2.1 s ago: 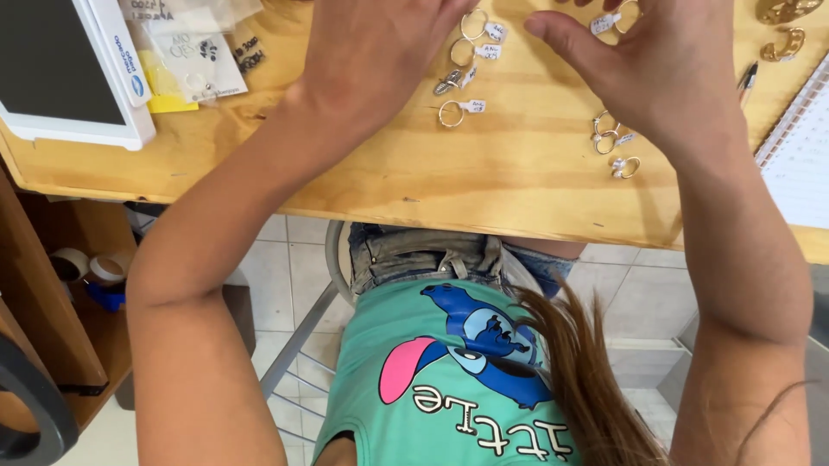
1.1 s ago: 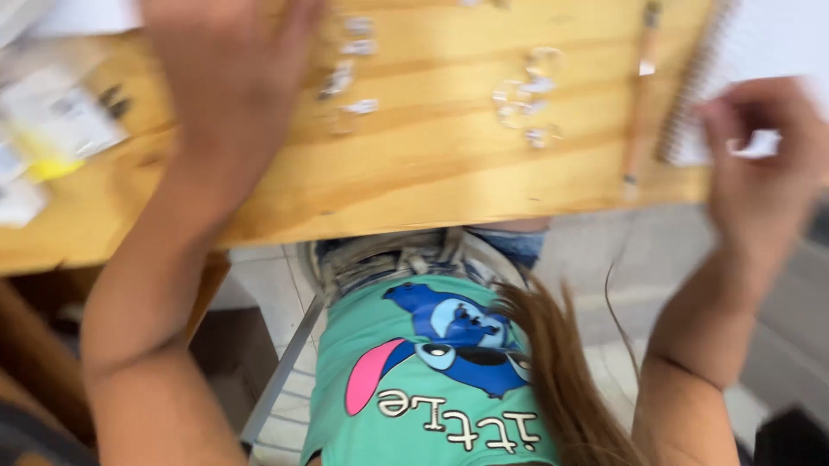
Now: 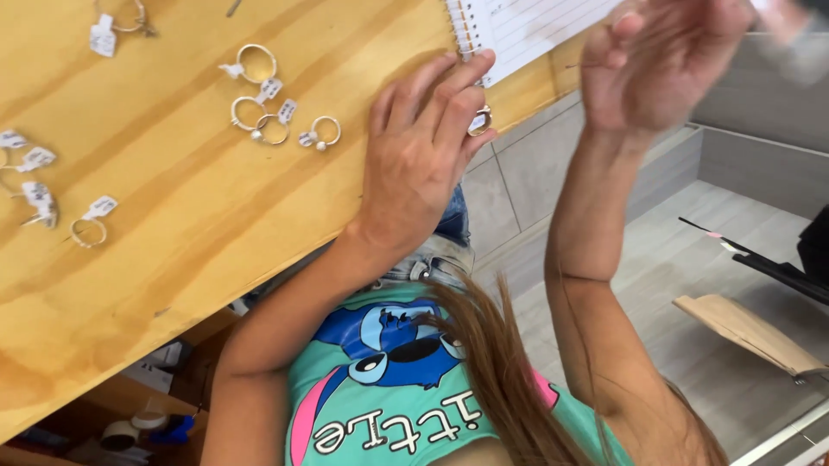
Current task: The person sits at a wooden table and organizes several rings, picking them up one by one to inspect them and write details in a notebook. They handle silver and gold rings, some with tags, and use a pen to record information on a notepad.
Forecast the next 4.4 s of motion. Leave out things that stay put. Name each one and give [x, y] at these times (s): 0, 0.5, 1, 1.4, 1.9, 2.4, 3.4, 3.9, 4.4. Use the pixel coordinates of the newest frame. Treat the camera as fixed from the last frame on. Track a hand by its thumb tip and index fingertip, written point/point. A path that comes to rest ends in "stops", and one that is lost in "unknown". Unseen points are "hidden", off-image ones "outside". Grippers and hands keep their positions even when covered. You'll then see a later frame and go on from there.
orange ballpoint pen with clear cap: [775, 18] outside [628, 58] [614, 54] [634, 48] [652, 49] [692, 37] [655, 50] [654, 47]
chunky ring with dark stone: [478, 122] [489, 116] [493, 116] [493, 116] [492, 114] [490, 114] stops
left hand: [500, 126]/[483, 96] [501, 122]/[490, 84] [503, 121]/[489, 82] [505, 118]/[490, 80] [505, 116]/[488, 81] [507, 114]/[488, 83] [507, 104]/[488, 80] stops
right hand: [713, 11]/outside [549, 13]/[563, 13] [525, 25]/[531, 28] [521, 27]/[525, 31] [527, 25]/[529, 29] [529, 24]/[532, 29] [555, 6]/[565, 17] [532, 16]/[532, 21] [532, 18]/[532, 26]

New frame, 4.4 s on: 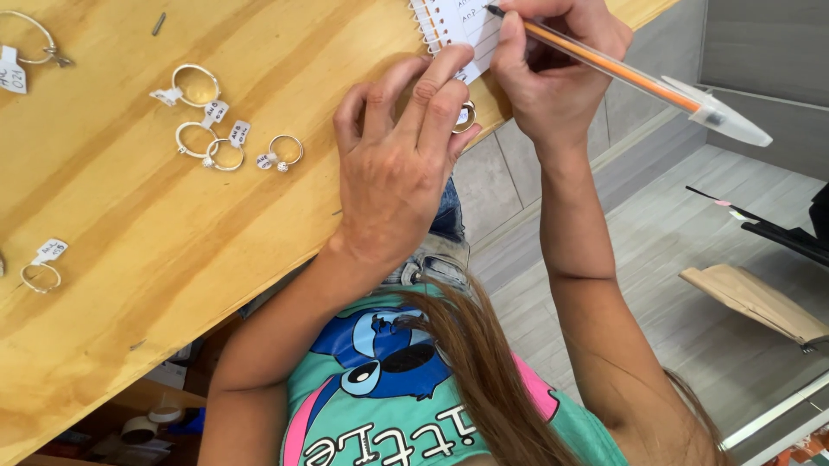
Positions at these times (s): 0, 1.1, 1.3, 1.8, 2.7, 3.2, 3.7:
orange ballpoint pen with clear cap: [630, 76] [639, 70] [658, 68] [664, 33] [686, 37] [653, 53] [648, 56]
left hand: [489, 114]/[459, 91] [481, 112]/[463, 82] [479, 114]/[464, 87] [478, 125]/[459, 73] outside [521, 155]/[504, 68] [522, 148]/[500, 68]
right hand: [508, 12]/[510, 19] outside/[520, 9] outside outside outside outside/[529, 1] outside/[525, 6]

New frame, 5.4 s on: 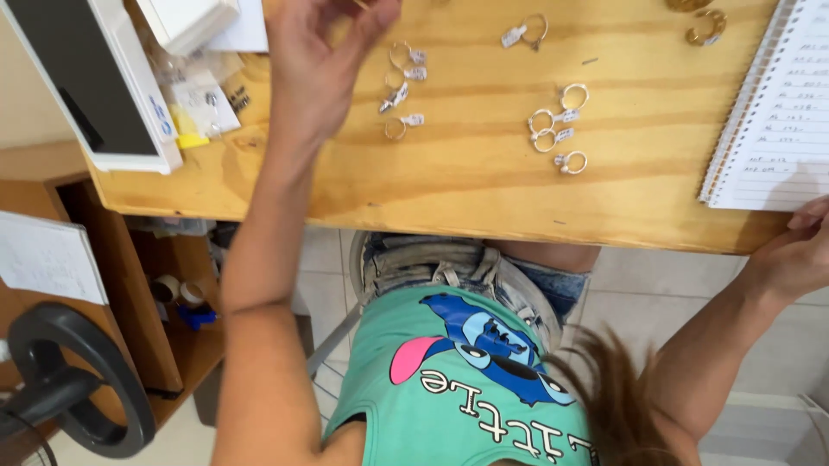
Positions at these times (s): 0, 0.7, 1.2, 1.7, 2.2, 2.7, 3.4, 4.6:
chunky ring with dark stone: hidden [564, 122] [740, 204] [747, 204] [746, 203] [746, 203] [747, 202] hidden
right hand: outside/[811, 225] outside outside [805, 187]/[810, 187] [802, 190]/[805, 190] [802, 187]/[805, 190] [799, 186]/[804, 190] outside/[797, 435]

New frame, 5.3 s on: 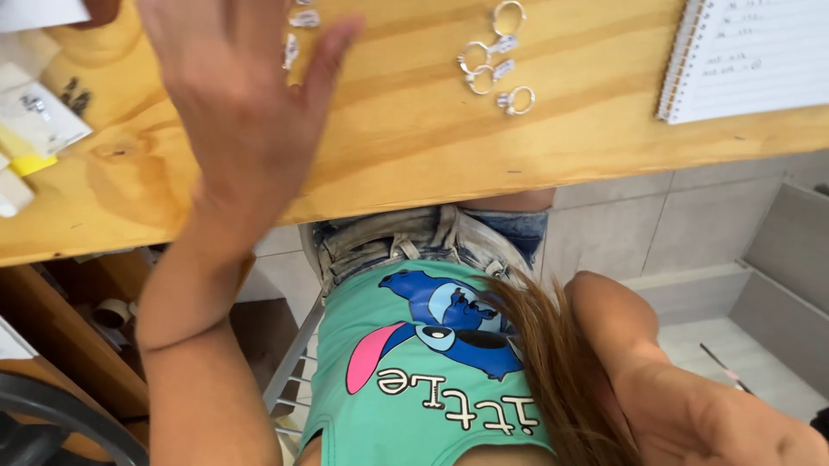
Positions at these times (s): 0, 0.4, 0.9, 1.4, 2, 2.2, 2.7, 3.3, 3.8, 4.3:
orange ballpoint pen with clear cap: hidden hidden [808, 295] [805, 233] [787, 188] [786, 185] [785, 189] [791, 191] [754, 131] outside
left hand: [378, 33]/outside [467, 71]/[478, 36] [450, 46]/[480, 19] [518, 111]/[554, 86] [643, 163]/[678, 125] [638, 161]/[675, 125] [655, 168]/[677, 125] [653, 170]/[675, 125] outside outside/[339, 23]
right hand: [657, 412]/[712, 402] [623, 382]/[683, 388] [746, 347]/[742, 341] [810, 160]/outside [703, 112]/[707, 115] [700, 109]/[705, 111] [703, 110]/[709, 113] [703, 111]/[712, 118] [752, 115]/[739, 111] [755, 113]/[764, 107]

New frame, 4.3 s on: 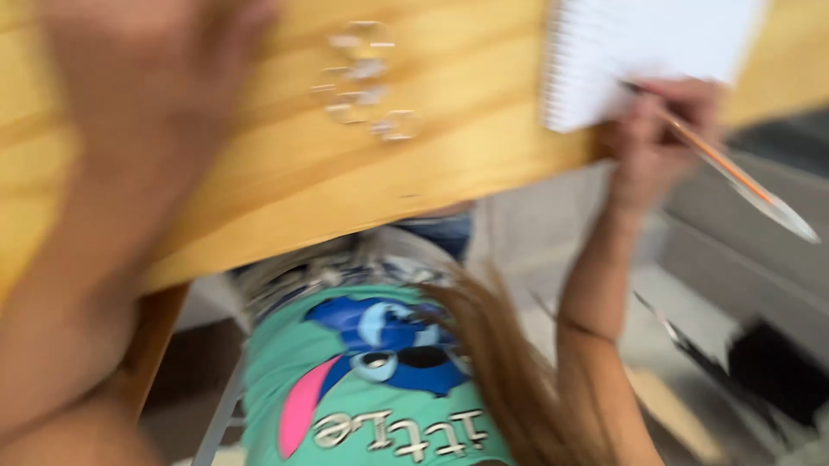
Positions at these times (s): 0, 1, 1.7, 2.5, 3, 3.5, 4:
orange ballpoint pen with clear cap: [720, 160] [683, 177] [690, 171] [691, 130] [691, 114] [701, 167] [681, 178]
left hand: outside/[185, 47] [223, 38]/[215, 68] [262, 16]/outside outside [109, 194]/[73, 149] unknown
right hand: [643, 102]/[650, 96] [608, 105]/[606, 106] [612, 99]/[612, 99] [638, 108]/[620, 121] [651, 100]/[648, 103] [628, 99]/[626, 101] [611, 112]/[609, 106]

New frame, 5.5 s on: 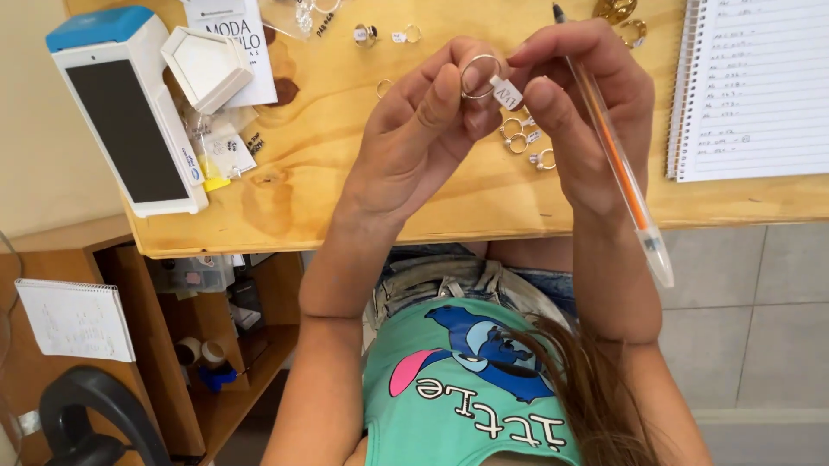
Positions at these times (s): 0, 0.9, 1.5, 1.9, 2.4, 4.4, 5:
orange ballpoint pen with clear cap: [613, 149] outside outside outside outside [676, 193] hidden
thin silver ring with charm and tag: [481, 76] [695, 145] [683, 146] [678, 147] [681, 146] hidden hidden
left hand: [452, 74]/[475, 96] [701, 127]/[711, 134] [690, 127]/[704, 132] [688, 129]/[702, 132] [690, 128]/[704, 130] [487, 241]/[519, 270] unknown
right hand: [529, 87]/[525, 59] [757, 159]/[759, 161] [755, 157]/[758, 159] [764, 157]/[762, 156] [750, 160]/[756, 162] [653, 100]/[640, 106] unknown

